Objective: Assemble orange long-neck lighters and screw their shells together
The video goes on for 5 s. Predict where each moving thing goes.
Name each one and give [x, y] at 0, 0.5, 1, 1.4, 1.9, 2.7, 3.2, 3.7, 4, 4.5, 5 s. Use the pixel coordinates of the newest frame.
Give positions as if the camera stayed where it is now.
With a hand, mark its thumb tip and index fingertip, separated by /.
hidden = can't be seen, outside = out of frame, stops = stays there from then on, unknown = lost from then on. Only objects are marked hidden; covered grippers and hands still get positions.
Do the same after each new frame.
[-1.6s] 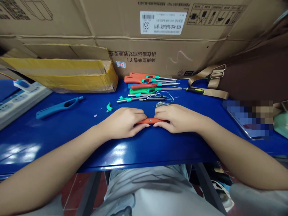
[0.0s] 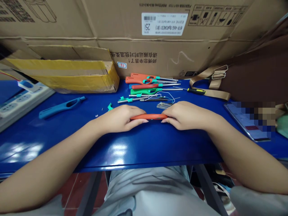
orange long-neck lighter: [158, 117] [158, 119] [150, 113] [155, 115] [154, 114] [157, 119] [167, 120] stops
left hand: [147, 123]/[145, 122] [147, 125]/[146, 124] [137, 117]/[131, 119] [144, 120]/[137, 121] [148, 123]/[132, 123] [151, 126]/[145, 126] [147, 127]/[151, 121] [146, 128]/[151, 121] [147, 129]/[151, 121] [145, 127]/[150, 121] [126, 105]/[125, 106]
right hand: [164, 120]/[167, 122] [159, 124]/[164, 124] [178, 118]/[180, 119] [165, 116]/[169, 121] [162, 118]/[168, 121] [168, 123]/[173, 123] [179, 124]/[184, 120] [173, 104]/[178, 107] [182, 104]/[183, 103] [198, 98]/[198, 91] [196, 99]/[196, 94]

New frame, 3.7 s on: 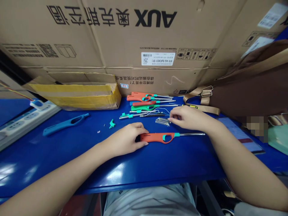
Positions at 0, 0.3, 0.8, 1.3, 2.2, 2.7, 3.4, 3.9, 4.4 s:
black and yellow screwdriver: hidden hidden [187, 106] [187, 109] [179, 96] [163, 111] [172, 113] [173, 110] [172, 111]
tiny silver screw: [104, 125] [104, 125] [104, 125] hidden hidden hidden hidden [151, 132] [152, 129]
left hand: [146, 143]/[150, 136] [147, 144]/[150, 136] [145, 142]/[149, 136] [128, 121]/[127, 122] [104, 122]/[103, 125] [137, 124]/[138, 124] [150, 143]/[150, 138] [154, 136]/[150, 136] [154, 130]/[152, 137]
right hand: [170, 119]/[175, 122] [178, 119]/[179, 118] [192, 113]/[191, 106] [190, 114]/[191, 109] [185, 90]/[188, 100] [167, 105]/[172, 112] [172, 106]/[175, 110] [175, 99]/[181, 106] [175, 100]/[180, 108]

